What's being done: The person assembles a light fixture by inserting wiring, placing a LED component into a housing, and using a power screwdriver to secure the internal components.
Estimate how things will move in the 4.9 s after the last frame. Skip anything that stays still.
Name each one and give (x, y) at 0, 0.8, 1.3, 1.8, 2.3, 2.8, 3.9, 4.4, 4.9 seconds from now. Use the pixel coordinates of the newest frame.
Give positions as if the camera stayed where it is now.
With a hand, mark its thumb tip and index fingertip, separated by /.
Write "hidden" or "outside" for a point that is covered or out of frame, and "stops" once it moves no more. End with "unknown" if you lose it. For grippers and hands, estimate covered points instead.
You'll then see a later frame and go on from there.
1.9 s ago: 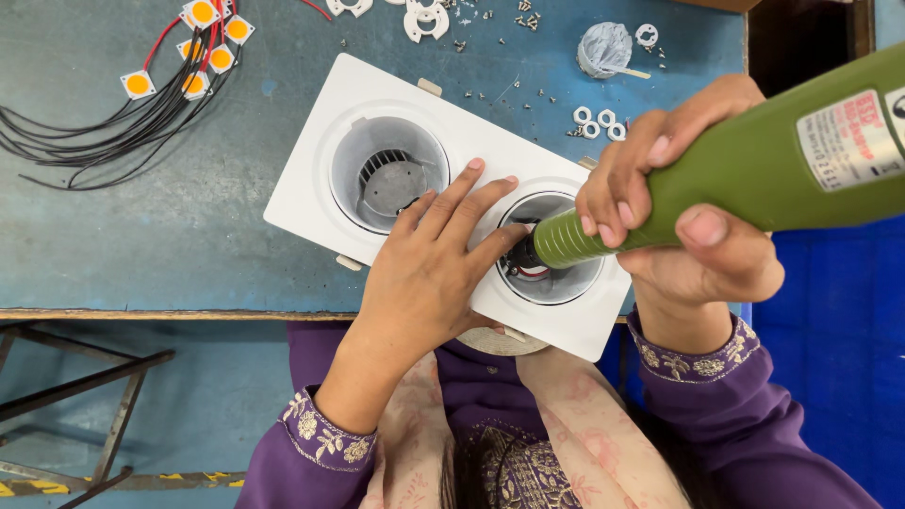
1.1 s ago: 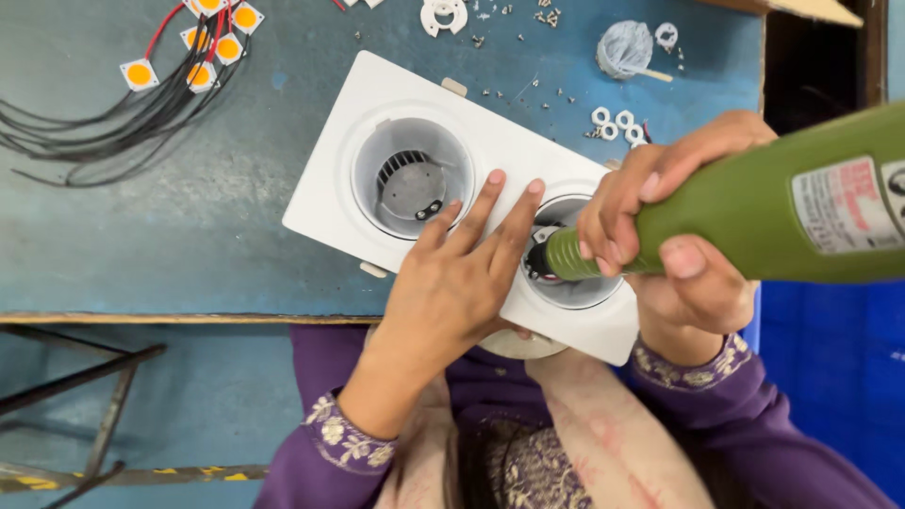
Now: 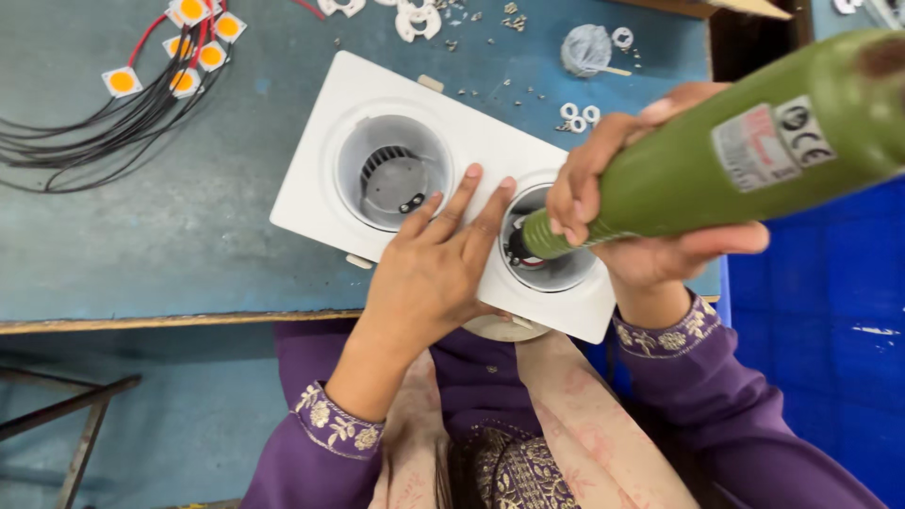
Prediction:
green power screwdriver: (721, 158) outside outside outside (859, 174) (852, 158) hidden outside hidden
white twin-socket light fixture housing: (452, 198) (473, 211) (475, 211) (475, 214) (475, 215) (477, 216) (482, 231) (505, 221) (536, 206)
left hand: (510, 299)/(506, 187) (511, 312)/(516, 192) (509, 317)/(516, 190) (513, 323)/(514, 192) (513, 320)/(511, 191) (512, 330)/(512, 193) (501, 294)/(501, 229) (523, 327)/(535, 183) (525, 294)/(574, 200)
right hand: (761, 249)/(647, 118) (740, 227)/(617, 138) (713, 238)/(609, 149) (724, 240)/(615, 147) (712, 279)/(583, 187) (736, 298)/(585, 195) outside (899, 186)/outside unknown

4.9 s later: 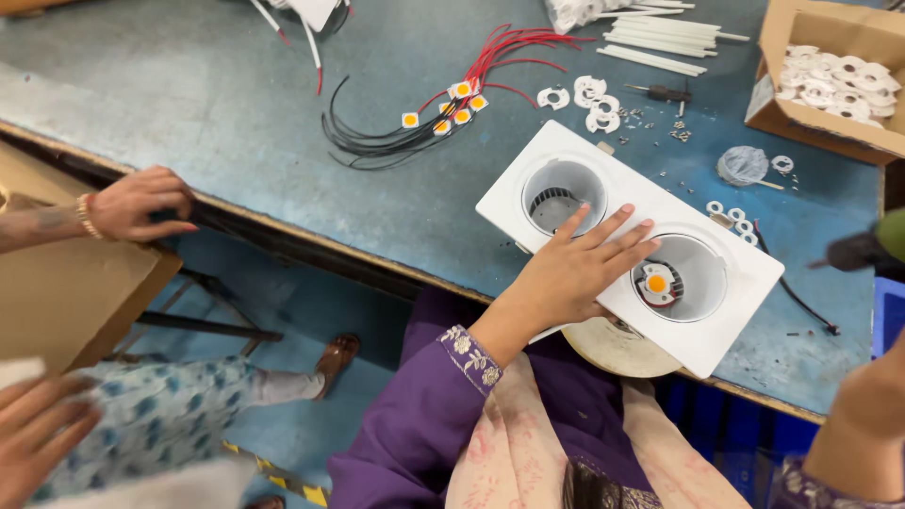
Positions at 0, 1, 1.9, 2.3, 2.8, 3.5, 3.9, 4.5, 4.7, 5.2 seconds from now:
left hand: (607, 324)/(657, 242) (474, 266)/(469, 268) (507, 266)/(503, 257) (502, 271)/(498, 258) (496, 274)/(495, 262) (496, 274)/(494, 256) (507, 263)/(502, 251) (467, 260)/(475, 260) (525, 297)/(521, 290) (524, 297)/(521, 292)

